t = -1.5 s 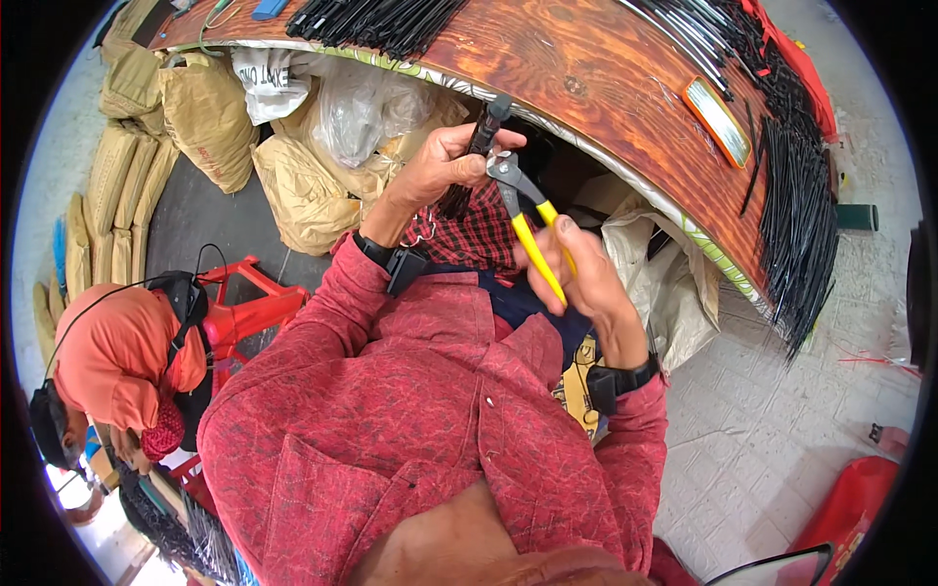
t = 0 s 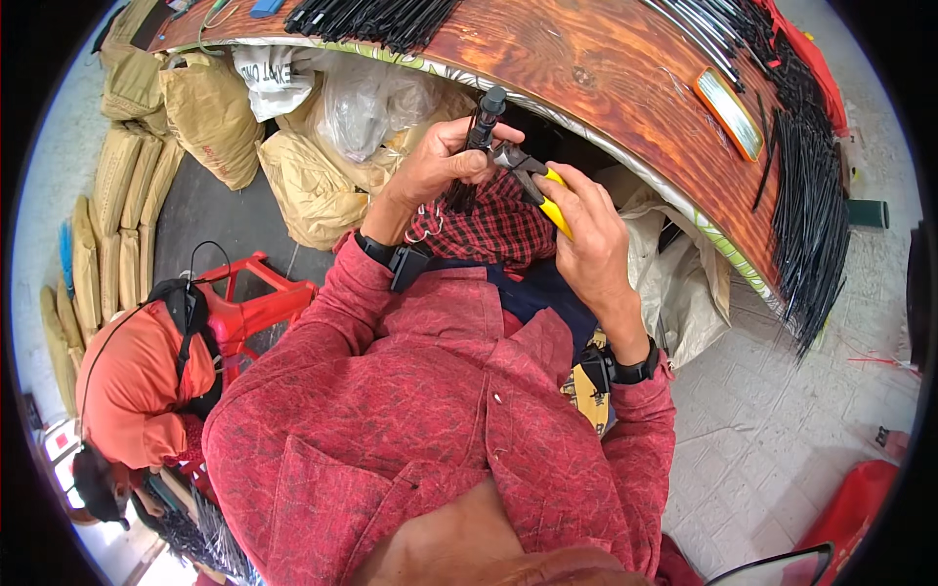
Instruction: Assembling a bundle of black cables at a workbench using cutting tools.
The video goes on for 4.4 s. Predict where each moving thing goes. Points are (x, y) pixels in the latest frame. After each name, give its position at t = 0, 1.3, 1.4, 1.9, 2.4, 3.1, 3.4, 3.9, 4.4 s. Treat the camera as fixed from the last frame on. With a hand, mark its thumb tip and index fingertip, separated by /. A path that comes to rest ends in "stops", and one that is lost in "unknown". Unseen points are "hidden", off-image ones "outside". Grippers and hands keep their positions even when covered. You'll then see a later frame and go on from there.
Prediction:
yellow-handled cutting pliers: (539, 188) (518, 215) (509, 215) (518, 199) (525, 206) (560, 198) (563, 186) (659, 129) (665, 132)
assembled black rib bundle with capped shaft: (475, 144) (466, 145) (464, 143) (465, 140) (474, 145) (505, 144) (498, 142) (538, 128) outside
left hand: (486, 158)/(516, 139) (464, 162)/(499, 142) (461, 161)/(499, 145) (466, 158)/(498, 145) (479, 162)/(504, 146) (518, 162)/(539, 137) (520, 156)/(541, 135) (508, 173)/(513, 169) outside
right hand: (562, 212)/(546, 179) (561, 203)/(497, 270) (551, 206)/(496, 277) (510, 241)/(533, 207) (541, 216)/(522, 228) (579, 203)/(564, 229) (577, 195)/(576, 213) (657, 148)/(676, 132) (669, 147)/(689, 127)

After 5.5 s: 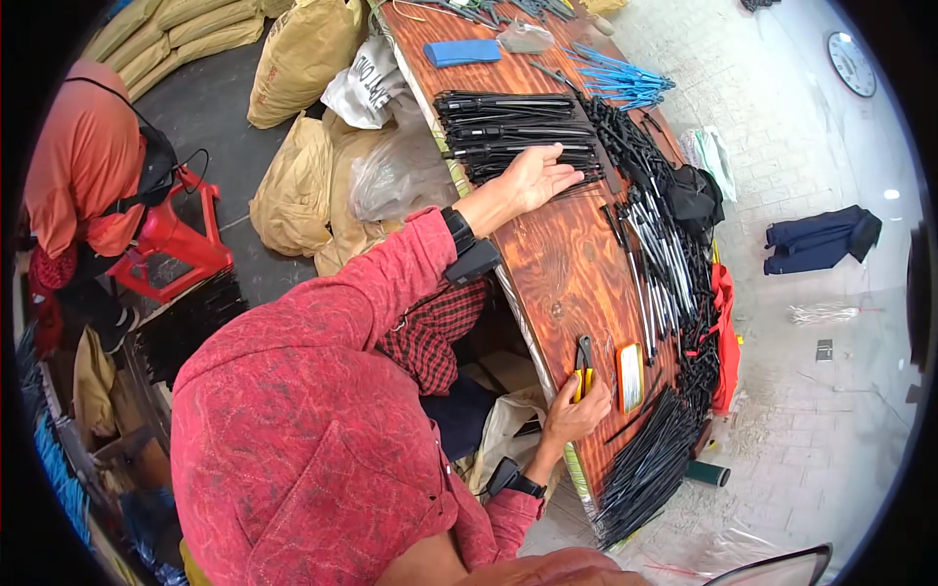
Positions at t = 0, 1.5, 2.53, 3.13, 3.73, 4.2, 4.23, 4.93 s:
left hand: (557, 144)/(562, 161) (559, 288)/(569, 292) (564, 289)/(572, 293) (563, 283)/(572, 285) stops
right hand: (579, 377)/(598, 373) (642, 422)/(646, 427) (642, 412)/(653, 418) (642, 413)/(649, 415) (637, 414)/(641, 419) (640, 414)/(643, 421) (638, 413)/(641, 420) (651, 418)/(649, 422)

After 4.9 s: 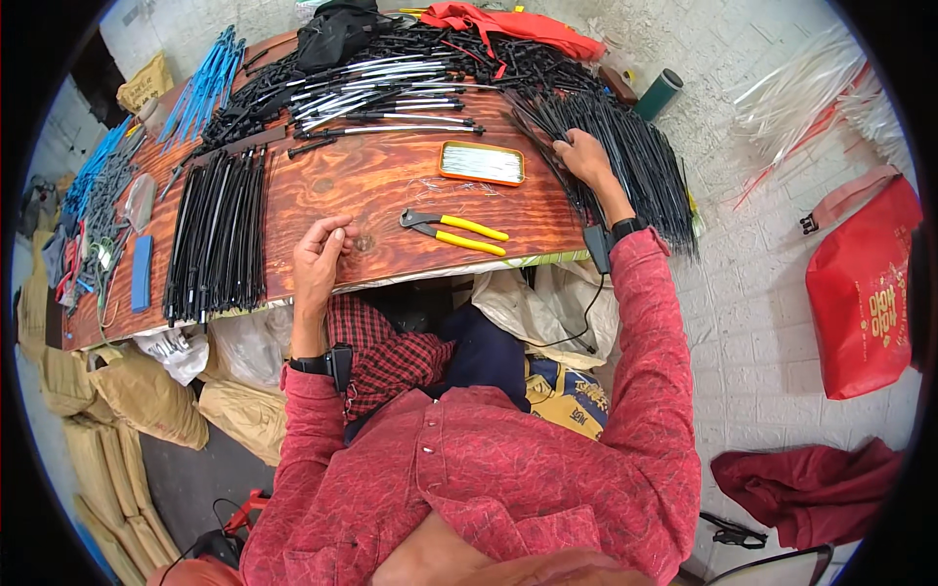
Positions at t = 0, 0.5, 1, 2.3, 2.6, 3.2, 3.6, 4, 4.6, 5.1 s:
bundle of thin black ribs: (572, 146) (583, 141) (594, 119) (573, 129) (478, 129) (332, 248) (363, 248) (361, 253) (356, 243) (346, 257)
left hand: (340, 231)/(349, 218) (339, 231)/(348, 219) (338, 232)/(347, 219) (339, 231)/(347, 219) (345, 228)/(351, 197) (324, 215)/(322, 200) (307, 207)/(277, 189) (306, 248)/(308, 233) (376, 281)/(393, 286) (336, 231)/(363, 214)
right hand: (555, 143)/(561, 145) (558, 128)/(569, 140) (570, 111)/(572, 125) (570, 120)/(555, 130) (473, 198)/(466, 214) (411, 311)/(404, 327) (424, 316)/(419, 332) (430, 302)/(429, 321) (437, 290)/(437, 314) (425, 349)/(418, 351)

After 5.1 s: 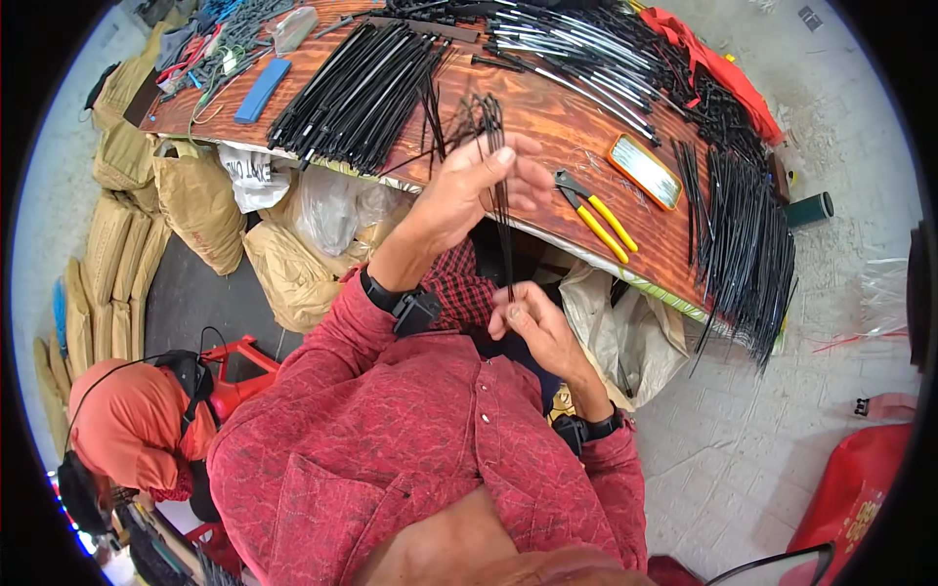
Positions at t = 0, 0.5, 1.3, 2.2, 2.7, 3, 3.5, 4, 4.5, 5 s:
bundle of thin black ribs: (495, 176) (512, 174) (507, 173) (414, 160) (470, 106) (553, 143) (544, 139) (543, 143) (531, 133) (465, 126)
left hand: (507, 147)/(536, 148) (517, 192)/(539, 188) (515, 197)/(524, 204) (412, 141)/(426, 148) (441, 104)/(476, 104) (522, 128)/(551, 137) (552, 151)/(563, 139) unknown
right hand: (513, 303)/(503, 301) (531, 238)/(526, 245) (535, 235)/(526, 247) (649, 216)/(630, 217) (643, 210)/(617, 211) (593, 200)/(572, 204) (557, 200)/(554, 210) (562, 194)/(559, 209) (520, 200)/(514, 209) (560, 186)/(561, 183)

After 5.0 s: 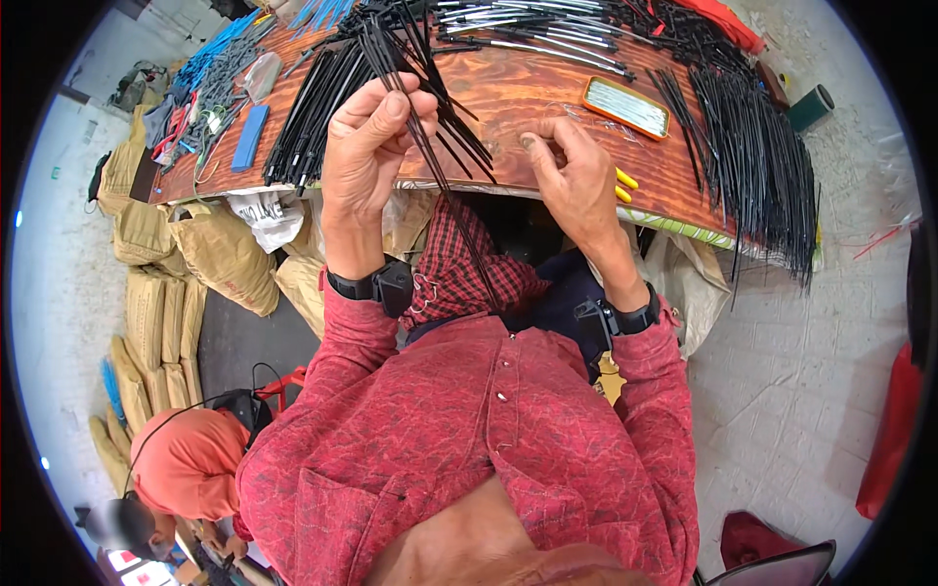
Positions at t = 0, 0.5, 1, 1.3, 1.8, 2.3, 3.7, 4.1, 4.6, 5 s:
bundle of thin black ribs: (410, 110) (412, 112) (445, 109) (455, 104) (453, 101) (432, 95) (417, 92) (417, 96) (435, 95) (424, 100)
left hand: (391, 99)/(410, 80) (386, 112)/(411, 90) (426, 112)/(441, 96) (458, 106)/(469, 92) (460, 112)/(469, 99) (444, 99)/(454, 83) (409, 100)/(428, 88) (401, 98)/(421, 90) (419, 97)/(439, 91) (409, 103)/(431, 95)
right hand: (529, 140)/(530, 138) (502, 158)/(503, 148) (529, 141)/(536, 137) (494, 149)/(504, 147) (525, 135)/(539, 141) (535, 120)/(533, 129) (714, 137)/(705, 145) (705, 150)/(708, 158) (734, 187)/(745, 192) (742, 179)/(749, 181)

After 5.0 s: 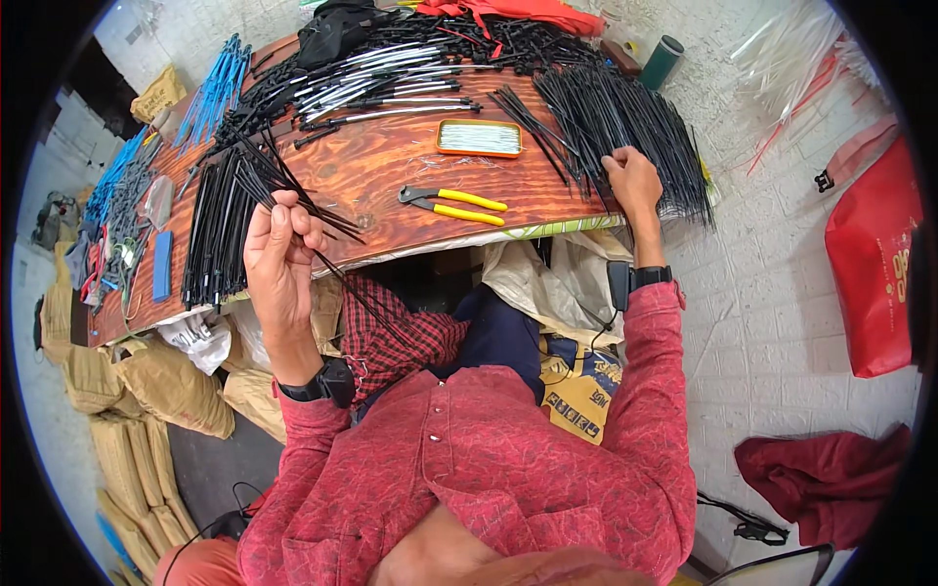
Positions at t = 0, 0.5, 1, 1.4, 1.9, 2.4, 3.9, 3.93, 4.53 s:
bundle of thin black ribs: (289, 202) (306, 187) (323, 184) (320, 188) (324, 187) (322, 190) (292, 206) (292, 203) (301, 185)
small bunch of thin black ribs: (604, 154) (471, 145) (385, 173) (376, 180) (375, 179) (365, 183) hidden hidden hidden
left hand: (277, 210)/(293, 196) (315, 181)/(331, 170) (351, 184)/(355, 169) (348, 186)/(348, 171) (344, 188)/(355, 181) (346, 195)/(347, 184) (323, 185)/(317, 191) (328, 183)/(323, 189) (316, 181)/(348, 181)
right hand: (607, 156)/(616, 155) (472, 141)/(467, 134) (385, 174)/(378, 173) (381, 184)/(377, 173) (383, 185)/(381, 173) (378, 190)/(382, 174) (422, 158)/(417, 171) (405, 169)/(402, 183) (354, 215)/(359, 212)

